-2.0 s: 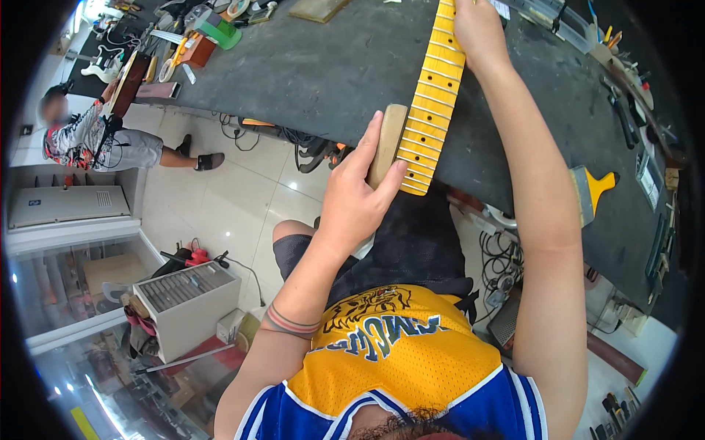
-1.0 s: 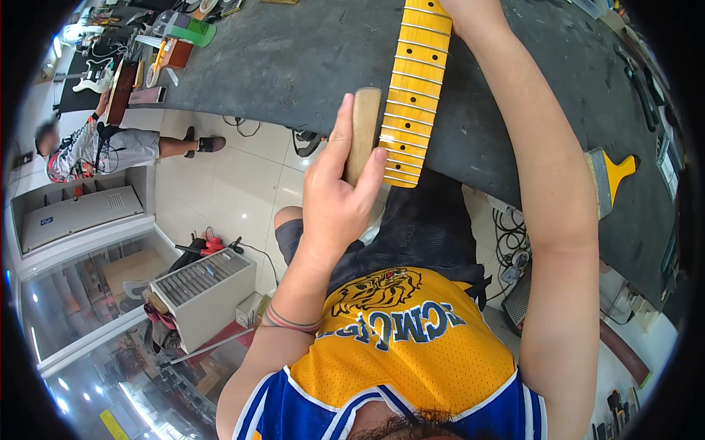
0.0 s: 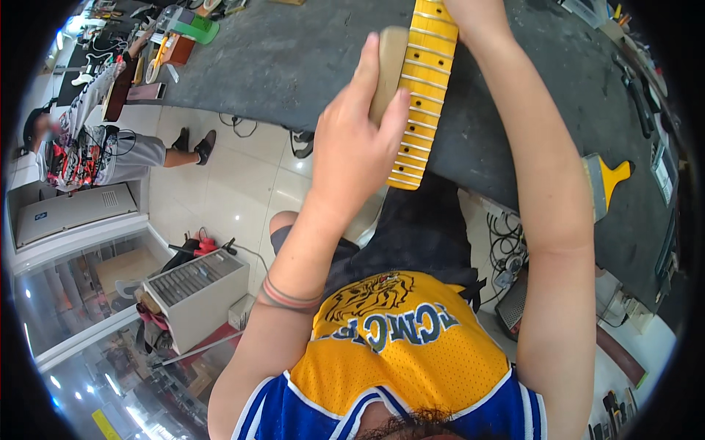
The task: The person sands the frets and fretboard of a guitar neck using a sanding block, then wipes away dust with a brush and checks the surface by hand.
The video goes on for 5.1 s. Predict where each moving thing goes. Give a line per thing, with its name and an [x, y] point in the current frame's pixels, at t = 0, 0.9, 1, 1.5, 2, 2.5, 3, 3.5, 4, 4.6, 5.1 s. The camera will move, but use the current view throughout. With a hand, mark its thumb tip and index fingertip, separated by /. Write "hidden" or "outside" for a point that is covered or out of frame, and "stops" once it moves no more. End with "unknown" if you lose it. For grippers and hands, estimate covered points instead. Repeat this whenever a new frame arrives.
yellow maple guitar neck: [425, 79] [421, 82] [425, 83] [424, 83] [421, 89] [422, 97] [416, 99] stops
tan sanding block: [388, 73] [394, 41] [397, 32] [399, 26] [396, 32] [385, 99] [393, 58] [387, 60] [390, 54] [385, 105] [383, 105]
left hand: [403, 101]/[371, 42] [412, 67]/[380, 13] [410, 61]/[383, 12] [423, 49]/[395, 6] [419, 44]/outside [399, 117]/[376, 62] [409, 75]/[390, 24] [410, 72]/[387, 22] [413, 63]/[392, 14] [403, 111]/[392, 77] [397, 120]/[375, 63]

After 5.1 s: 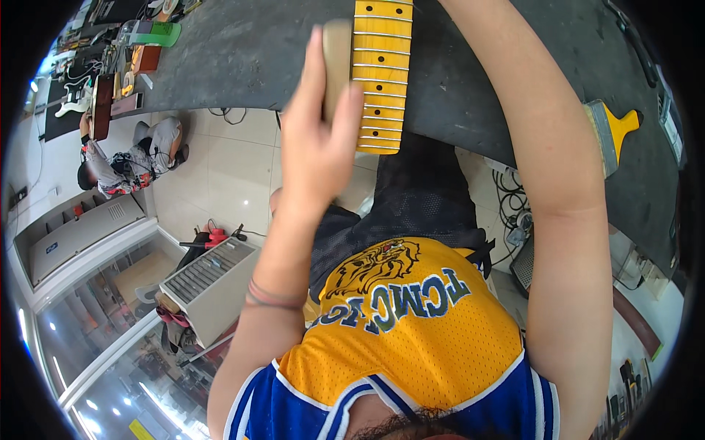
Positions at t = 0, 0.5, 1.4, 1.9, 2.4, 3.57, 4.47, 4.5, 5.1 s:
tan sanding block: [336, 67] [339, 70] [338, 14] [333, 16] [336, 21] [340, 105] [340, 46] [344, 75] [338, 98]
left hand: [354, 80]/[318, 26] [355, 83]/[325, 37] [364, 22]/outside [364, 18]/outside [360, 30]/outside [357, 109]/[320, 54] [361, 58]/[333, 3] [361, 83]/[328, 26] [356, 101]/[316, 43]

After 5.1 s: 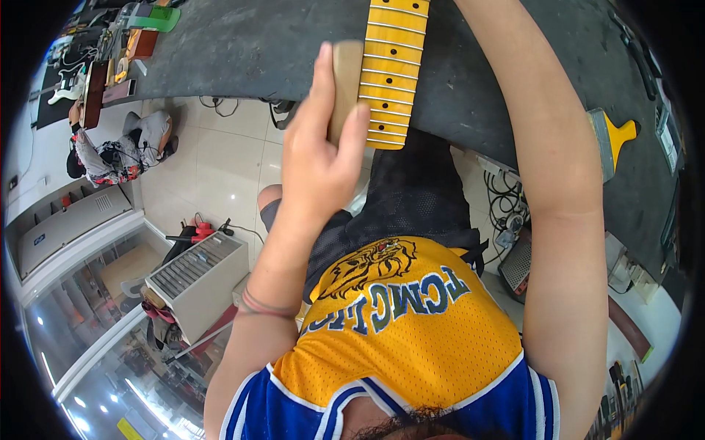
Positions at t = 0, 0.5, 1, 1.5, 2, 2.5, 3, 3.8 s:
tan sanding block: [346, 88] [344, 81] [345, 75] [344, 52] [345, 53] [344, 97] [342, 108] [346, 82]
left hand: [364, 93]/[329, 31] [364, 87]/[332, 28] [363, 85]/[333, 30] [364, 79]/[331, 24] [367, 75]/[334, 20] [363, 106]/[329, 48] [360, 115]/[328, 58] [366, 92]/[334, 37]

